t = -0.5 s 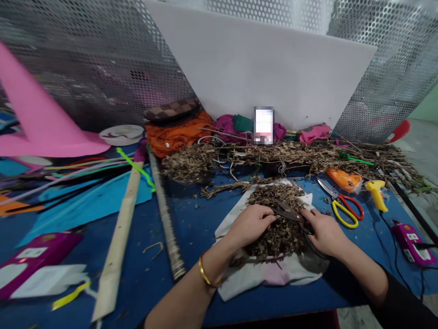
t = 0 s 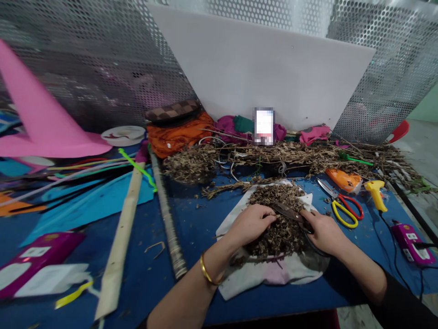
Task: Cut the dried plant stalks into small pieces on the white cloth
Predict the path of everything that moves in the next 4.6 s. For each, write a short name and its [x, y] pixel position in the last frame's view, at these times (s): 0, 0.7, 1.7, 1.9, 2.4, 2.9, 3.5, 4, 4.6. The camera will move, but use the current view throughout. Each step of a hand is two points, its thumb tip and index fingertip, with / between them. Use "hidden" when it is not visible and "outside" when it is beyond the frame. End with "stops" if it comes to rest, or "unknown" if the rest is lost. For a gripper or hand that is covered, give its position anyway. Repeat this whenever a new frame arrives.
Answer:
left hand: [275, 217]/[270, 227] [277, 215]/[274, 227] [278, 217]/[272, 229] [275, 215]/[273, 223] [278, 216]/[277, 226] [280, 215]/[276, 226] [279, 217]/[274, 227] [279, 218]/[274, 228] [278, 214]/[279, 219]

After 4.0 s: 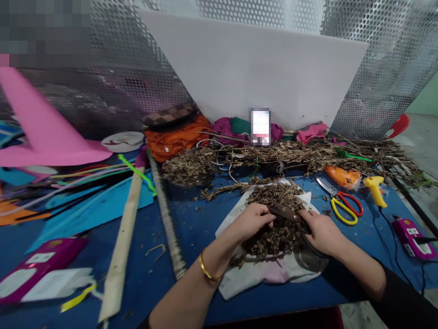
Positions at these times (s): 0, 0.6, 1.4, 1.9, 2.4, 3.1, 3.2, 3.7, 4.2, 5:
left hand: [277, 217]/[272, 227] [275, 213]/[277, 218] [278, 219]/[279, 226] [279, 218]/[277, 225] [279, 217]/[275, 227] [279, 216]/[277, 211] [277, 215]/[275, 211] [280, 216]/[276, 213] [279, 213]/[273, 223] [280, 212]/[272, 222]

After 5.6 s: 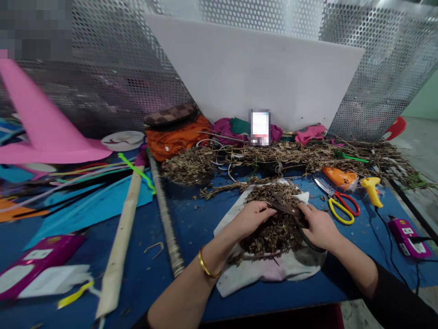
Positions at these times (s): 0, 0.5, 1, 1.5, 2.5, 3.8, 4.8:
left hand: [278, 210]/[271, 219] [279, 207]/[278, 213] [282, 210]/[281, 217] [280, 211]/[275, 220] [278, 213]/[277, 219] [279, 211]/[276, 221] [277, 206]/[277, 213]

